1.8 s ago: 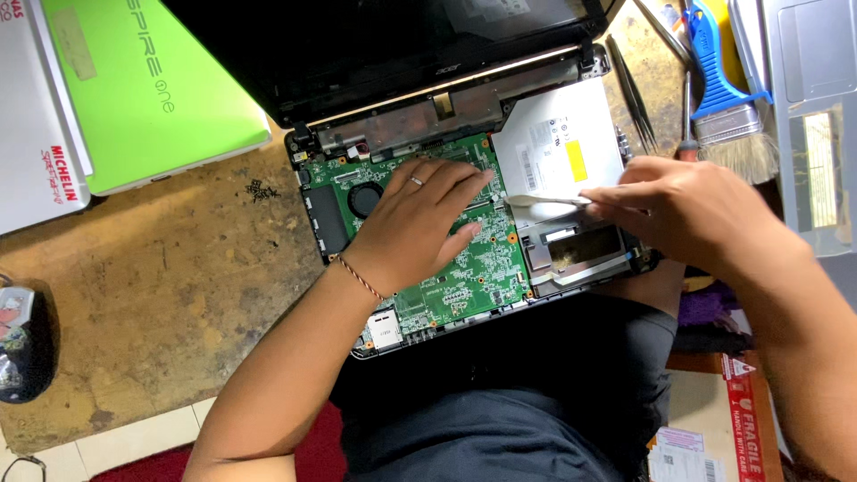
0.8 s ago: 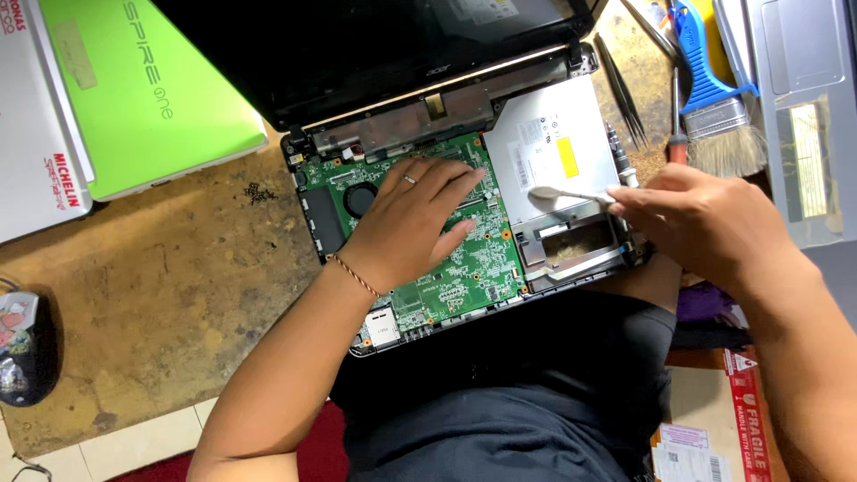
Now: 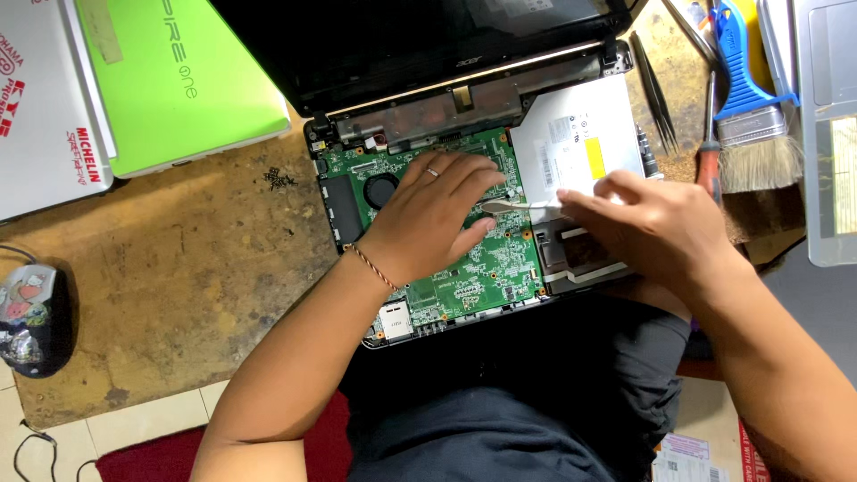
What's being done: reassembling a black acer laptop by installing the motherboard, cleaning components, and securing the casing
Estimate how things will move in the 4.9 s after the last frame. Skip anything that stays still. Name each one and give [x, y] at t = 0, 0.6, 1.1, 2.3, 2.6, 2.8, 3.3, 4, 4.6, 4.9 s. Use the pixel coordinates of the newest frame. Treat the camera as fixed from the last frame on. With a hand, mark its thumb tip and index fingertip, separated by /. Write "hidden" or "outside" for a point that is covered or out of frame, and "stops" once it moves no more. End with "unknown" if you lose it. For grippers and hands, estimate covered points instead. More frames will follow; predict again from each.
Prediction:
white toothbrush: [542, 205] [541, 211] [713, 56] [703, 105] stops
blue-handled paintbrush: [745, 100] [745, 100] [745, 100] [750, 166] [663, 115] [562, 227] [565, 248] [611, 202] [684, 156] [695, 138]
left hand: [491, 224]/[500, 180] [491, 226]/[506, 163] [494, 222]/[503, 188] [496, 225]/[504, 181] [496, 225]/[499, 187] stops
right hand: [578, 210]/[564, 200] [581, 220]/[567, 206] [710, 98]/[712, 88] [680, 186]/[680, 160] [640, 120]/[644, 118] [553, 246]/[536, 236] [555, 268]/[548, 260] [607, 230]/[596, 208] [649, 167]/[668, 147] [660, 136]/[671, 126]

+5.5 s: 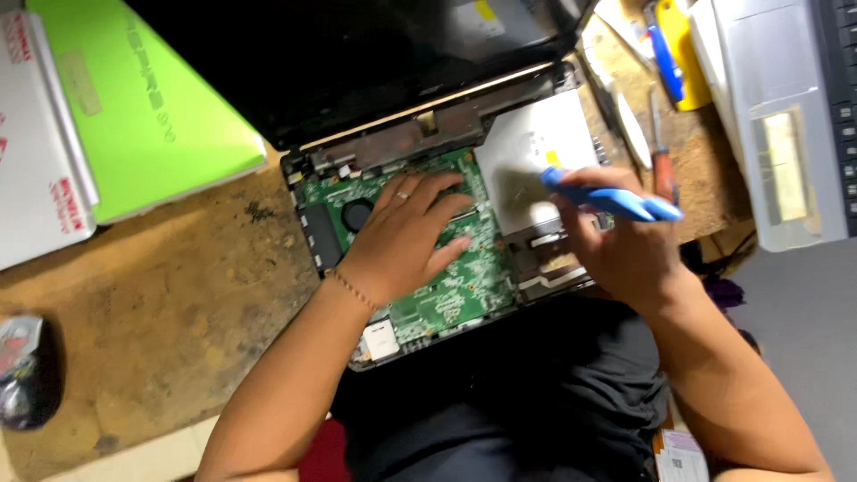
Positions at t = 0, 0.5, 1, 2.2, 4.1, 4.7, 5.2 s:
blue-handled paintbrush: [583, 191] [707, 67] [636, 88] [667, 136] stops
black and silver screwdriver: [600, 154] [600, 154] [600, 154] [600, 154] hidden [513, 239] [501, 292]
left hand: [467, 238]/[465, 204] [465, 242]/[459, 223] [466, 240]/[466, 214] [415, 277]/[411, 225] [273, 278]/[269, 269] [315, 298]/[308, 297] [382, 308]/[367, 308]
right hand: [553, 199]/[562, 190] [685, 126]/[727, 91] [595, 157]/[599, 138] [537, 264]/[545, 224] [629, 200]/[606, 173] [538, 248]/[540, 208] [536, 288]/[560, 278]

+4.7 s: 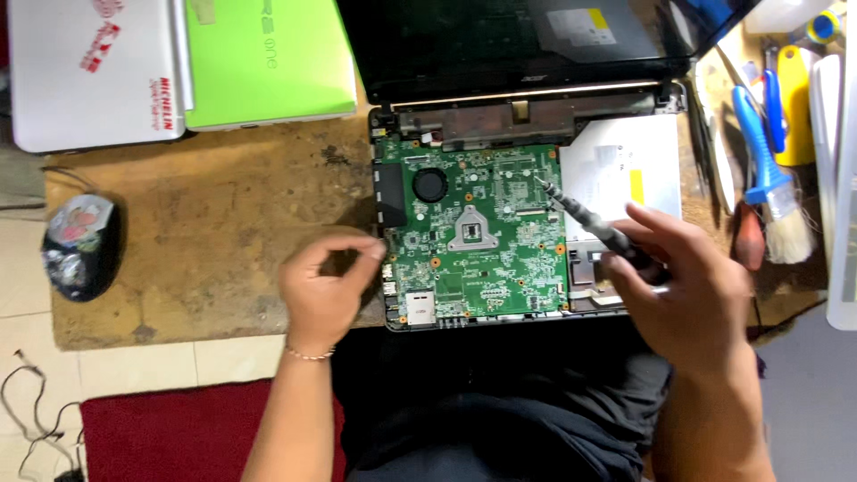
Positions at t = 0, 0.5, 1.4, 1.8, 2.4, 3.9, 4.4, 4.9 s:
black and silver screwdriver: [605, 233] [583, 276] [593, 301] [515, 255] [464, 211] [363, 213] [368, 218] [373, 223]
tiny black screw: hidden [450, 256] [480, 283] hidden hidden hidden hidden hidden
left hand: [377, 246]/[372, 243] [448, 269]/[435, 264] [476, 300]/[463, 278] [357, 256]/[374, 245] [360, 270]/[374, 248] [384, 233]/[320, 158] [392, 228]/[329, 161] [380, 230]/[325, 154]
right hand: [610, 254]/[627, 214] [600, 291]/[630, 286] [618, 302]/[655, 304] [512, 261]/[530, 248] [440, 217]/[450, 206] [366, 225]/[362, 175] [345, 221]/[374, 181] [362, 221]/[389, 191]

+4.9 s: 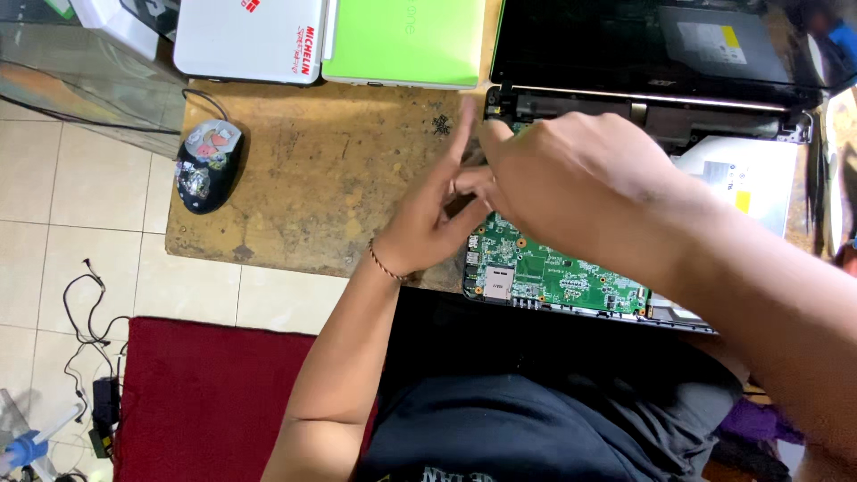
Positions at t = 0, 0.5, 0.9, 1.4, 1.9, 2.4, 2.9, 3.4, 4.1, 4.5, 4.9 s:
black and silver screwdriver: [488, 187] [490, 194] [489, 195] [488, 197] [663, 233] [834, 268] [784, 261] [777, 229] [795, 250] [799, 274] [799, 274]
left hand: [491, 196]/[464, 113] [463, 211]/[468, 194] [463, 217]/[469, 211] [468, 214]/[469, 206] [477, 224]/[469, 209] [479, 221]/[478, 185] [497, 218]/[501, 182] [644, 273]/[649, 216] [652, 274]/[665, 207] outside outside
right hand: [491, 180]/[519, 158] [484, 194]/[511, 155] [477, 190]/[522, 173] [493, 194]/[508, 170] [516, 224]/[531, 209] outside [811, 288]/[830, 279] [767, 254]/[790, 241] [807, 282]/[840, 261] outside outside

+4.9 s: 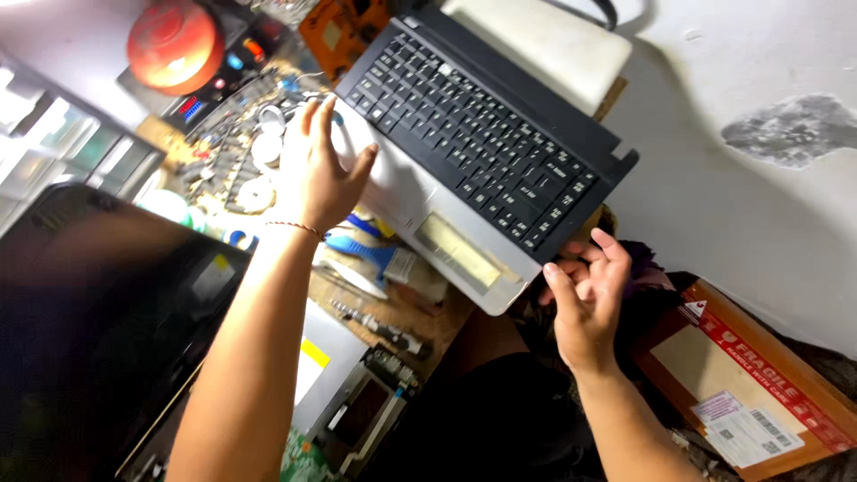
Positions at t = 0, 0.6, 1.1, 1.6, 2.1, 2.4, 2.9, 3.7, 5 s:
laptop keyboard top case with silver palm rest: [475, 154] [501, 166] [409, 288] [266, 476] [251, 463] [254, 454] [254, 455] [260, 439] [260, 439]
left hand: [373, 154]/[333, 103] [400, 113]/[362, 71] [193, 444]/[165, 399] outside outside outside outside outside/[146, 460] outside
right hand: [551, 267]/[595, 237] [575, 271]/[608, 246] [633, 285]/[646, 275] [367, 360]/[360, 314] [331, 368]/[328, 321] [327, 365]/[328, 317] [288, 394]/[305, 336] [199, 444]/[179, 403] outside/[256, 405]

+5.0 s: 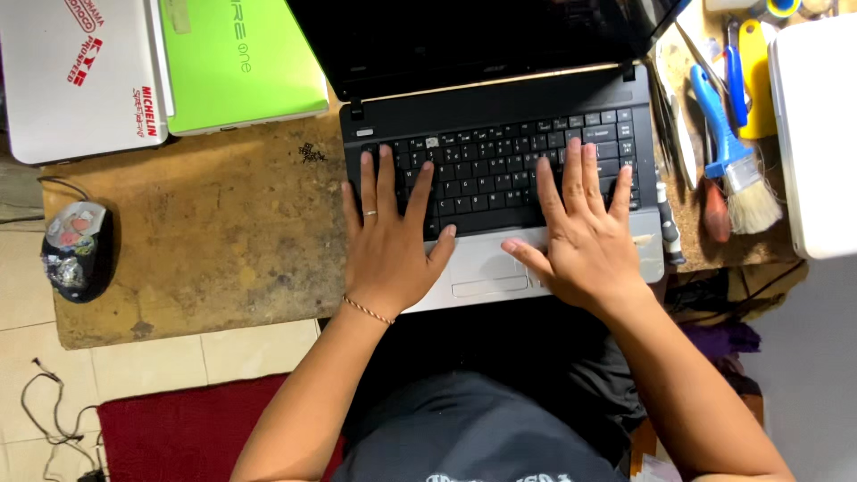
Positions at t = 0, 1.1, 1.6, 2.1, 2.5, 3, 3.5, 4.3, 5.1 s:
black Acer laptop: [498, 134] hidden [530, 198] [508, 197] [512, 200] [551, 172] [691, 104] [472, 210] [495, 187]
left hand: [453, 227]/[428, 167] [465, 240]/[434, 177] [423, 267]/[394, 212] [397, 305]/[366, 286] [390, 318]/[372, 272] [414, 341]/[414, 268] [387, 260]/[394, 194] [330, 218]/[341, 235] [382, 203]/[335, 184]

